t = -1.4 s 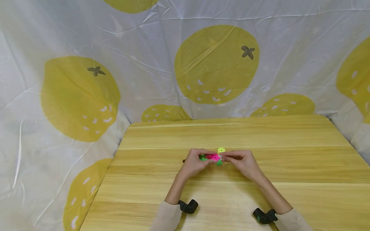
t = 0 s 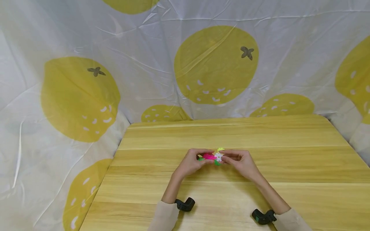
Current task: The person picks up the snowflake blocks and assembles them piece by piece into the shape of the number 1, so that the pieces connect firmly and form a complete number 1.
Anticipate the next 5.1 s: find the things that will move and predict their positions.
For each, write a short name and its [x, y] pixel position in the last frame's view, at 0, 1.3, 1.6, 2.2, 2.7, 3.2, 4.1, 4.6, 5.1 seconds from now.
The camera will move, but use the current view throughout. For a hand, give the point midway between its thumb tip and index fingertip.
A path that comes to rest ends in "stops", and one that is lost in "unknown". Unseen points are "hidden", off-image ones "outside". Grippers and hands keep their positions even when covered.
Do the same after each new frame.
multicolored snowflake block chain: [204, 158] [194, 159] [194, 160] [194, 160] [195, 159] [195, 159] stops
green snowflake block: [217, 163] [218, 162] [219, 163] [222, 162] [218, 158] stops
right hand: [218, 156] [215, 163] [214, 164] [217, 164] [215, 157] [213, 157] [213, 156] [214, 157] [215, 154]

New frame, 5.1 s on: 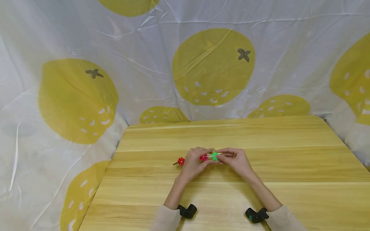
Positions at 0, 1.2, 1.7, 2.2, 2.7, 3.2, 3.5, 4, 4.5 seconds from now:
multicolored snowflake block chain: [197, 159] [193, 160] [192, 160] [193, 161] [194, 161] [195, 161] [195, 161] [195, 161] [202, 170]

